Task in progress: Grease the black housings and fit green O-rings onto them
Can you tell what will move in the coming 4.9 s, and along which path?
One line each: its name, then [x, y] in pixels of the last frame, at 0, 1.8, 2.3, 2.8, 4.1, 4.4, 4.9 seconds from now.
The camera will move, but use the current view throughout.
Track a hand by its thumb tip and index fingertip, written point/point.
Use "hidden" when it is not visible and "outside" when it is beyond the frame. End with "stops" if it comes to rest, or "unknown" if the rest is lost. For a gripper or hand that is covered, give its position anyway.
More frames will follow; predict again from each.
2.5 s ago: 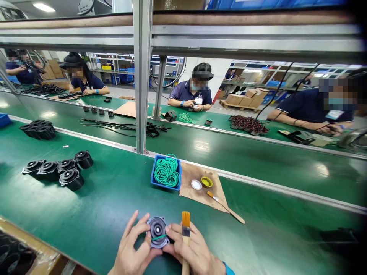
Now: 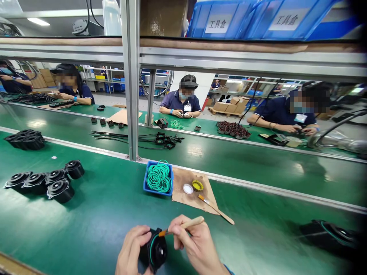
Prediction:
wooden-handled brush: [181, 226] [181, 239] hidden hidden [138, 177] [176, 163] [157, 171]
black round housing: [155, 249] [177, 258] hidden hidden hidden [303, 231] [303, 231]
black round housing: [60, 190] [60, 190] [60, 190] [60, 190] [123, 224] [128, 223] [150, 233]
black round housing: [56, 178] [56, 178] [56, 178] [56, 178] [116, 204] stops
black round housing: [74, 169] [74, 169] [74, 169] [74, 169] [126, 187] stops
black round housing: [36, 183] [36, 183] [36, 183] [36, 183] [98, 208] [96, 211] [96, 211]
black round housing: hidden hidden [60, 170] [60, 170] [104, 190] stops
green O-ring: [157, 250] [170, 253] hidden hidden hidden hidden hidden
right hand: [171, 222]/[173, 245] [176, 266]/[187, 263] unknown

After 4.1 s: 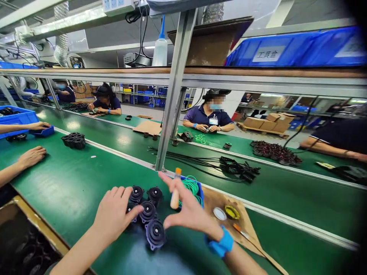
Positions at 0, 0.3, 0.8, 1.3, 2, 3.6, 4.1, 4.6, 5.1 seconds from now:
wooden-handled brush: [176, 189] [211, 181] [186, 186] [191, 184] [206, 188] hidden outside [250, 259] [230, 262]
black round housing: [155, 234] [156, 233] [179, 253] [185, 258] [185, 256] hidden [184, 257] [183, 260] [182, 266]
green O-ring: hidden hidden hidden hidden [188, 191] hidden [186, 259] [184, 259] [185, 264]
left hand: [141, 209]/[134, 192] [159, 242]/[152, 217] [179, 267]/[173, 233] [184, 273]/[179, 239] [182, 192]/[184, 191] unknown
right hand: [159, 219]/[168, 195] [200, 181]/[211, 191] [184, 188]/[183, 194] [194, 186]/[190, 192] [196, 190]/[201, 194] unknown

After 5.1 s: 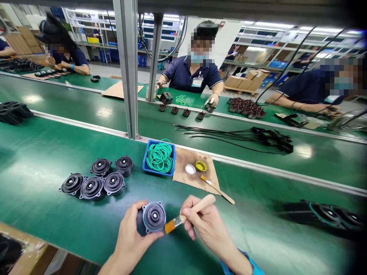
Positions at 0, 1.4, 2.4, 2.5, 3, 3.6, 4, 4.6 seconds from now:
wooden-handled brush: [190, 214] [192, 216] [202, 256] [197, 261] [185, 225] [183, 269] [208, 244] [203, 262]
black round housing: [153, 218] [157, 227] [150, 222] [152, 223] [155, 228] [151, 222] [152, 222] [155, 228]
green O-ring: [154, 217] [161, 228] [154, 220] [156, 221] [160, 227] [155, 220] [153, 220] [157, 226]
left hand: [157, 229]/[147, 205] [154, 226]/[154, 218] [152, 227]/[146, 213] [151, 228]/[148, 214] [151, 230]/[152, 218] [152, 227]/[147, 213] [155, 235]/[146, 211] [162, 251]/[153, 218]
right hand: [180, 205]/[184, 218] [173, 212]/[180, 227] [187, 265]/[182, 264] [178, 273]/[176, 268] [168, 218]/[174, 235] [167, 271]/[173, 267] [197, 255]/[188, 247] outside/[182, 270]

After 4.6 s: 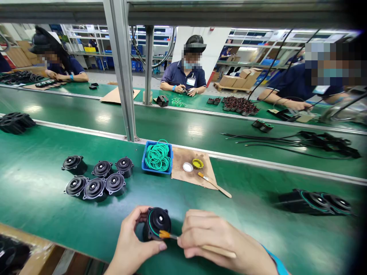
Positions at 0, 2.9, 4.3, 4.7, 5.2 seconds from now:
wooden-handled brush: [197, 244] [213, 163] [215, 161] [213, 173] [174, 209]
black round housing: [157, 224] [287, 198] stops
black round housing: [115, 184] [152, 207] stops
green O-ring: [158, 223] [292, 196] stops
left hand: [163, 243]/[154, 214] [154, 213]/[144, 194] [152, 156]/[154, 158] [146, 195]/[149, 199] [154, 228]/[148, 202]
right hand: [187, 257]/[179, 254] [208, 162]/[203, 166] [216, 156]/[213, 158] [215, 170]/[208, 173] [162, 220]/[163, 213]

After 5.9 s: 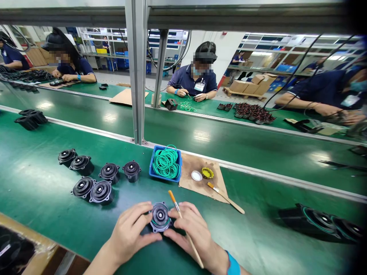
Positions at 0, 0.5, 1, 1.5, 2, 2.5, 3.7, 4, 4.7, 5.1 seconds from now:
wooden-handled brush: [185, 228] [182, 245] [208, 217] [194, 213] [197, 213] [202, 216] [198, 267] [202, 254] [209, 231] [317, 200]
black round housing: [160, 217] [159, 216] [159, 215] [159, 217] [161, 225] [163, 228] [158, 226] [161, 228] [191, 240] [293, 210]
green O-ring: [160, 216] [160, 216] [159, 216] [160, 216] [163, 226] [166, 230] [163, 225] [162, 228] [198, 241] [268, 218]
left hand: [160, 236]/[153, 218] [150, 225]/[157, 228] [162, 228]/[155, 206] [163, 230]/[156, 207] [165, 238]/[160, 212] [159, 229]/[160, 218] [162, 233]/[156, 214] [167, 247]/[158, 214] [175, 242]/[174, 204] [135, 165]/[132, 153]
right hand: [168, 230]/[171, 229] [172, 241]/[162, 247] [206, 216]/[192, 221] [189, 209]/[182, 224] [191, 212]/[188, 227] [193, 214]/[192, 237] [190, 259]/[187, 272] unknown

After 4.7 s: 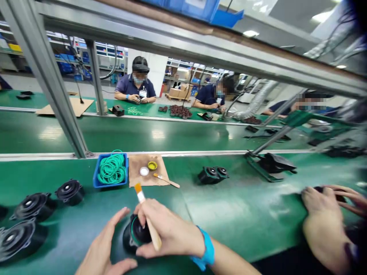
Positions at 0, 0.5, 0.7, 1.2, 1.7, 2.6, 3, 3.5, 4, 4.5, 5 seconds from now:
wooden-handled brush: [147, 216] [207, 163] [174, 159] [110, 161] [123, 196] [131, 230] [128, 238] [144, 197] [136, 205] [136, 201] [133, 206]
black round housing: [138, 233] [202, 174] stops
black round housing: [70, 192] [73, 191] [83, 202] [113, 224] [114, 222] [111, 223] [112, 223] [113, 228] [113, 230] [116, 236] [114, 237]
green O-ring: [139, 230] [187, 186] [201, 173] stops
green O-ring: hidden hidden hidden hidden [108, 220] [110, 225] [110, 224] [113, 227] [113, 228] [117, 234] [116, 236]
left hand: [127, 244]/[120, 208] [74, 185]/[71, 173] [82, 204]/[83, 183] [110, 240]/[106, 206] [111, 239]/[101, 212] [100, 233]/[105, 239] [102, 238]/[107, 238] [117, 238]/[108, 221] [120, 238]/[108, 221] [120, 244]/[110, 223] [103, 242]/[106, 228]
right hand: [142, 248]/[146, 222] [197, 170]/[200, 169] [166, 165]/[168, 165] [109, 165]/[108, 169] [110, 206]/[120, 204] [120, 233]/[122, 243] [120, 241]/[122, 252] [137, 193]/[133, 205] [128, 202]/[132, 223] [127, 202]/[133, 225] [121, 207]/[126, 228]

